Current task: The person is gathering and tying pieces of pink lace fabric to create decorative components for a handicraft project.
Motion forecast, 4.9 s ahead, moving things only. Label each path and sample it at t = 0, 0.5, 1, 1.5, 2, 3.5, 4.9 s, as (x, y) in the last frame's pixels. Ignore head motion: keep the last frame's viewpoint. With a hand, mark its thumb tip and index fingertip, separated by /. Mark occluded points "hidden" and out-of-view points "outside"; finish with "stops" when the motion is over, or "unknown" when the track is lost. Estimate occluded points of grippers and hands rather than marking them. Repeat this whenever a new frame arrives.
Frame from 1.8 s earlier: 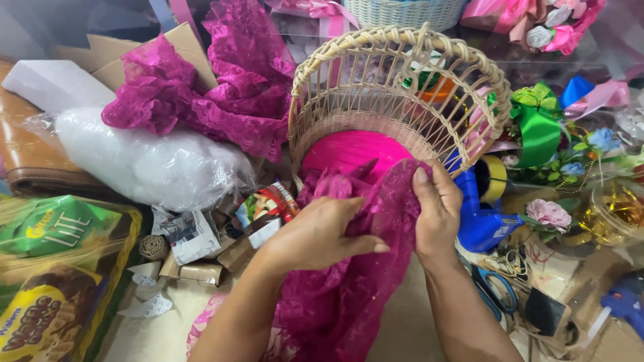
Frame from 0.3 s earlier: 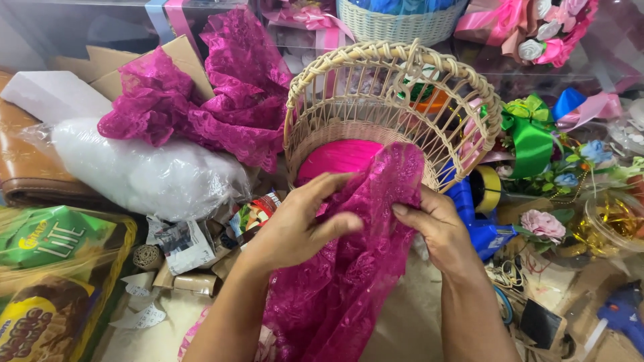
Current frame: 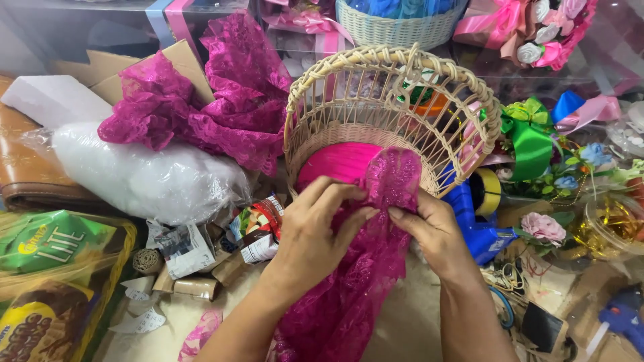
magenta lace fabric piece: (352, 269) (354, 271) (355, 269) (352, 266) (352, 263) (356, 276) (372, 325)
left hand: (376, 211)/(366, 196) (360, 208)/(361, 200) (361, 207)/(358, 215) (359, 217)/(357, 215) (354, 208)/(353, 207) (377, 216)/(366, 214) (403, 242)/(393, 259)
right hand: (391, 211)/(380, 199) (395, 217)/(384, 200) (391, 214)/(379, 198) (391, 226)/(377, 215) (416, 226)/(403, 193) (405, 209)/(415, 186) (378, 301)/(374, 291)

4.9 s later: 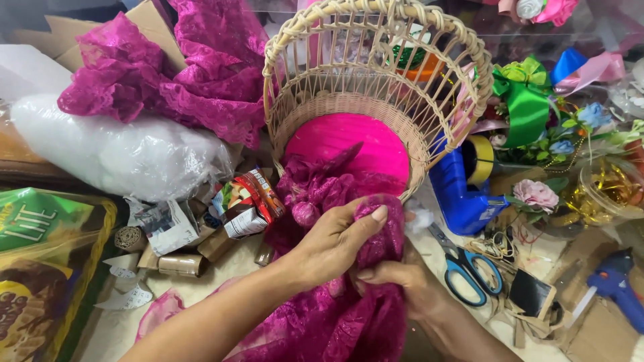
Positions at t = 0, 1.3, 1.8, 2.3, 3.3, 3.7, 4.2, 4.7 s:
magenta lace fabric piece: (354, 298) (357, 310) (355, 303) (347, 314) (328, 331) (329, 334) (331, 326) (339, 312)
left hand: (385, 213)/(375, 231) (377, 267)/(377, 275) (365, 270)/(390, 251) (362, 275)/(391, 274) (372, 318)/(355, 321) (373, 320)/(367, 302) (374, 301)/(395, 301) (371, 283)/(391, 285)
right hand: (362, 274)/(359, 265) (372, 272)/(363, 270) (362, 277)/(348, 267) (355, 297)/(346, 277) (339, 293)/(356, 291) (347, 303)/(359, 287) (332, 252)/(368, 245) (339, 226)/(371, 220)

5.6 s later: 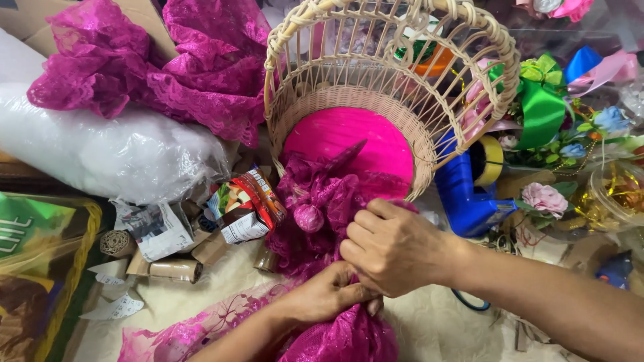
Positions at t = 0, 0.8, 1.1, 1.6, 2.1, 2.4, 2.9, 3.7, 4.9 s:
magenta lace fabric piece: (347, 324) (346, 305) (340, 318) (343, 312) (345, 310) (343, 302) (344, 301) (348, 310) (361, 308)
left hand: (382, 292)/(378, 311) (366, 268)/(374, 287) (365, 281)/(373, 295) (366, 265)/(370, 285) (357, 264)/(346, 281) (363, 261)/(365, 280) (358, 258)/(362, 274) (375, 279)/(381, 291) (378, 277)/(383, 292)
right hand: (344, 257)/(362, 256) (398, 225)/(371, 194) (357, 258)/(332, 238) (356, 231)/(371, 237) (339, 246)/(333, 237) (385, 210)/(374, 183) (333, 235)/(356, 231) (383, 208)/(367, 217) (393, 204)/(376, 215)

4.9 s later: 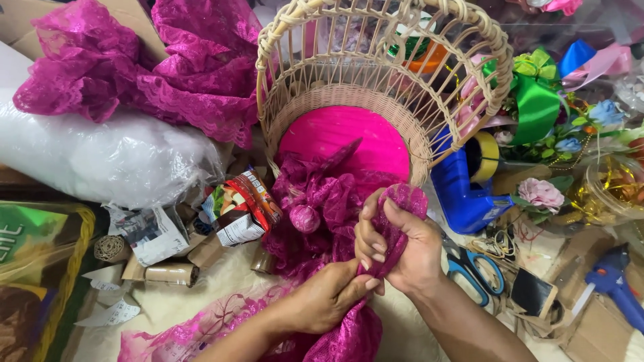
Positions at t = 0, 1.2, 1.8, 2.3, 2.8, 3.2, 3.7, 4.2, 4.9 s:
magenta lace fabric piece: (356, 312) (353, 302) (350, 307) (357, 307) (354, 305) (360, 311) (361, 316) (374, 321) (353, 304)
left hand: (373, 279)/(378, 293) (362, 264)/(364, 282) (367, 269)/(368, 287) (362, 275)/(365, 291) (367, 273)/(369, 280) (374, 280)/(366, 310) (372, 287)/(356, 309) (383, 294)/(388, 310) (360, 281)/(367, 303)
right hand: (386, 205)/(368, 216) (359, 252)/(338, 240) (369, 247)/(365, 246) (351, 247)/(329, 243) (364, 245)/(345, 223) (393, 231)/(355, 227) (411, 226)/(378, 230) (403, 229)/(373, 232) (545, 250)/(531, 237)

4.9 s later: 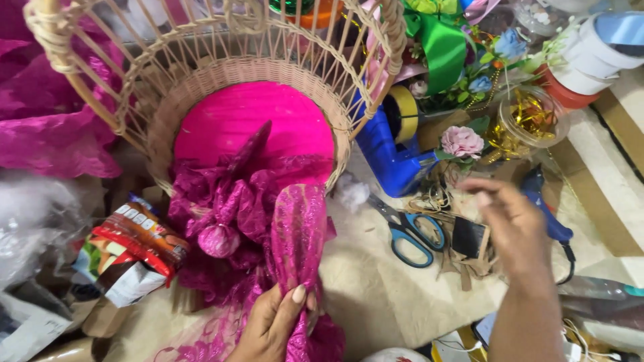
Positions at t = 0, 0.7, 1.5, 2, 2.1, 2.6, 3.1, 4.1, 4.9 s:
thin rubber band: hidden hidden hidden (327, 275) (325, 275) (309, 265) (303, 266) (312, 254) (319, 281)
left hand: (302, 289)/(315, 310) (299, 285)/(313, 305) (300, 283)/(316, 300) (287, 266)/(307, 274) (291, 267)/(309, 271) (295, 267)/(305, 276) (294, 268)/(305, 265) (299, 264)/(291, 289) (300, 266)/(298, 280)
right hand: (477, 201)/(462, 190) (487, 214)/(488, 208) (459, 222)/(454, 217) (333, 274)/(332, 276) (328, 274)/(327, 276) (319, 267)/(321, 271) (314, 267)/(315, 270) (328, 249)/(323, 244) (320, 268)/(319, 265)

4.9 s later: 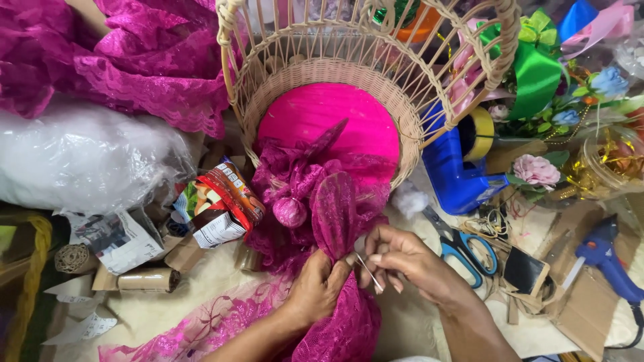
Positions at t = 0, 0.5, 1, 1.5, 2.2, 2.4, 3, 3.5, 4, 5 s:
magenta lace fabric piece: (344, 300) (344, 305) (351, 313) (351, 312) (351, 307) (350, 308) (336, 293) (329, 296) (329, 301) (322, 293)
thin rubber band: (368, 271) (431, 243) (389, 229) (386, 223) (387, 225) (370, 236) (344, 248) (345, 245) (341, 259) hidden
left hand: (349, 256)/(345, 269) (366, 269)/(367, 287) (372, 292)/(354, 298) (371, 289)/(355, 295) (362, 275)/(377, 278) (360, 275)/(373, 277) (349, 249)/(361, 248) (345, 257)/(355, 269) (352, 256)/(348, 270) (331, 231)/(345, 239)
right hand: (372, 260)/(371, 257) (428, 245)/(406, 217) (386, 259)/(371, 219) (387, 236)/(372, 228) (384, 230)/(368, 224) (369, 244)/(357, 236) (364, 262)/(356, 240) (371, 266)/(358, 250) (346, 286)/(327, 272) (361, 287)/(342, 270)

